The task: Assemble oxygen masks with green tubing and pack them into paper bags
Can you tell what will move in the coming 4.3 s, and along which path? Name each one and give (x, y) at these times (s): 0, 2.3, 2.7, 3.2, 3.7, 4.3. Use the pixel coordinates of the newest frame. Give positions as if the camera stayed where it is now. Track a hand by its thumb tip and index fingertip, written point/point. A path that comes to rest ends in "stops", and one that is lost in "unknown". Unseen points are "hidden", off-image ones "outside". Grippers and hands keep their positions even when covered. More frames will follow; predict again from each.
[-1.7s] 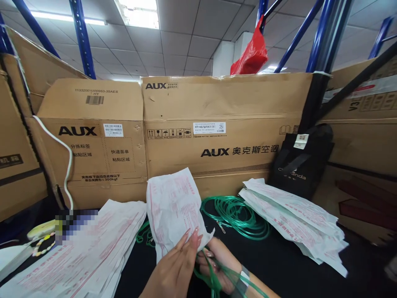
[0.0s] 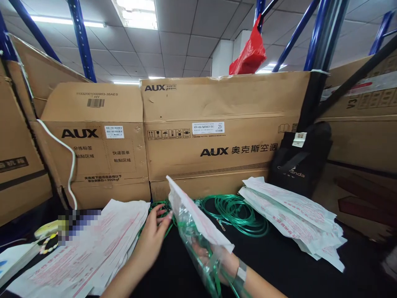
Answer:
white paper bag with clear film side: (200, 232) hidden (200, 252) (179, 219) (192, 266) (192, 265)
oxygen mask with coiled green tubing: (203, 252) hidden (211, 257) (188, 206) (195, 266) (192, 269)
left hand: (165, 211)/(164, 204) (192, 246)/(188, 224) (179, 232)/(184, 237) (161, 213)/(163, 210) (154, 237)/(165, 252) (182, 233)/(176, 245)

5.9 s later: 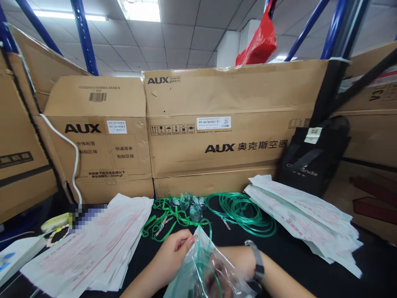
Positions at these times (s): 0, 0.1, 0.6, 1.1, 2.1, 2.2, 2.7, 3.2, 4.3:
white paper bag with clear film side: (205, 270) (202, 268) (204, 272) (201, 271) (204, 270) (198, 268) (192, 252) (236, 227) (303, 196)
oxygen mask with coiled green tubing: (200, 273) (202, 273) (201, 279) (199, 278) (201, 283) (195, 280) (192, 262) (235, 218) hidden
left hand: (197, 237)/(189, 251) (195, 236)/(187, 250) (193, 232)/(187, 246) (191, 231)/(184, 245) (197, 234)/(192, 246) (187, 226)/(184, 236) (182, 221)/(181, 217) (176, 217)/(182, 217) (181, 223)/(179, 219)
right hand: (208, 285)/(206, 279) (214, 269)/(209, 267) (205, 233)/(202, 215) (205, 228)/(204, 245) (200, 254)/(196, 263) (206, 229)/(200, 238) (201, 235)/(191, 225) (248, 194)/(246, 202) (247, 193)/(246, 183)

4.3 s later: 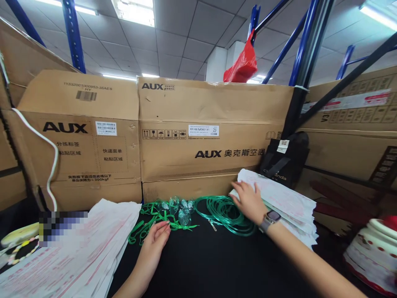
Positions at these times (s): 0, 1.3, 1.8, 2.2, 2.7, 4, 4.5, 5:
clear oxygen mask with green strap: (184, 217) (174, 230) (176, 233) (186, 244) (188, 242) (184, 241) stops
small metal nose clip strip: (213, 224) hidden (205, 224) (203, 222) (202, 223) hidden hidden hidden
left hand: (170, 226)/(169, 222) (179, 234)/(177, 231) (182, 238)/(176, 237) (181, 242)/(177, 243) (183, 250)/(181, 249) (181, 247)/(180, 250) stops
right hand: (231, 195)/(231, 186) (197, 220)/(199, 223) (208, 225)/(210, 226) (203, 223)/(209, 223) (205, 221)/(207, 223) (200, 226)/(197, 224) (198, 230)/(197, 228) (199, 227)/(199, 228)

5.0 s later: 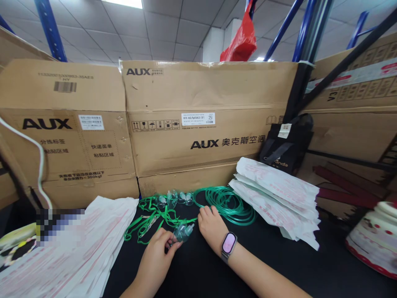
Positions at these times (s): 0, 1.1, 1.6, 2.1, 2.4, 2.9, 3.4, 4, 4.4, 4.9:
small metal nose clip strip: hidden (203, 220) (201, 217) (204, 217) (202, 216) (204, 211) (199, 224) (203, 217) stops
stack of empty white paper bags: (73, 251) (73, 251) (73, 251) (66, 256) (82, 256) (84, 253) stops
left hand: (179, 240)/(177, 245) (175, 235)/(172, 241) (176, 236)/(173, 245) (129, 225)/(101, 218) (139, 232)/(121, 218) (174, 234)/(164, 219) (176, 239)/(168, 221) (174, 238)/(168, 235) stops
right hand: (198, 219)/(198, 220) (200, 224)/(203, 212) (201, 214)/(204, 214) (208, 218)/(211, 214) (207, 214)/(209, 217) (206, 209)/(204, 211) (199, 222)/(201, 219) (206, 213)/(204, 212) (211, 219)/(208, 218) (211, 218)/(207, 219)

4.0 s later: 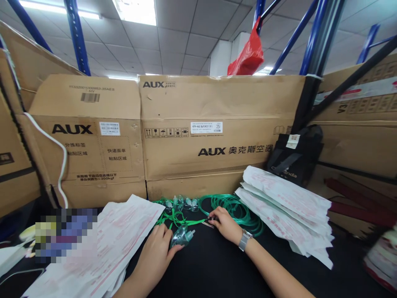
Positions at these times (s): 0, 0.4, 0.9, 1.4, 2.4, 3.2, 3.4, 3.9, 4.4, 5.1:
clear oxygen mask with green strap: (182, 237) (183, 238) (183, 238) (182, 236) (181, 223) (184, 227) (185, 227) (182, 226) (177, 223) (182, 227)
small metal nose clip strip: (208, 224) (208, 225) (206, 226) (202, 216) (189, 242) (187, 243) (188, 244) (187, 243) (183, 237) (185, 237)
left hand: (180, 243)/(173, 240) (179, 243)/(173, 240) (179, 243)/(173, 241) (178, 240)/(178, 243) (184, 236)/(182, 229) (182, 231)/(184, 233) (180, 228)/(183, 234) (185, 240)/(180, 237) (179, 233)/(177, 230) (181, 233)/(181, 232)
right hand: (211, 221)/(209, 219) (216, 227)/(213, 226) (217, 226)/(212, 227) (205, 222)/(206, 223) (193, 247)/(194, 246) (196, 248)/(193, 249) (196, 248)/(193, 249) (191, 250)/(192, 249) (191, 229)/(190, 241) (195, 229)/(196, 234)

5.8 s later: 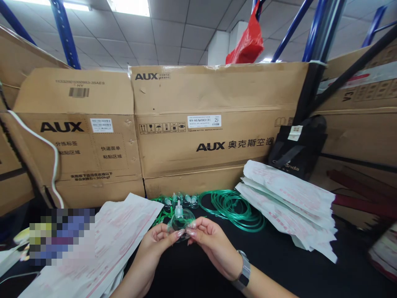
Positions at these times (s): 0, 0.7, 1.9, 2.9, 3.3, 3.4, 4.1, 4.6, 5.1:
clear oxygen mask with green strap: (181, 223) (184, 223) (182, 223) (182, 221) (185, 220) (185, 219) (186, 221) (188, 223) (190, 233)
small metal nose clip strip: (185, 233) (188, 238) (187, 234) (184, 232) (182, 230) (183, 230) (185, 235) (186, 235) (185, 248)
left hand: (182, 232)/(175, 235) (184, 233)/(181, 237) (182, 231)/(177, 232) (180, 228)/(180, 227) (182, 232)/(177, 222) (182, 230)/(180, 225) (184, 232)/(179, 240) (179, 229)/(183, 238) (184, 238)/(187, 246)
right hand: (192, 232)/(192, 229) (191, 232)/(195, 229) (192, 229)/(194, 229) (193, 226)/(193, 229) (193, 225)/(194, 228) (193, 225)/(194, 228) (193, 228)/(192, 232) (194, 230)/(192, 235) (193, 242)/(192, 248)

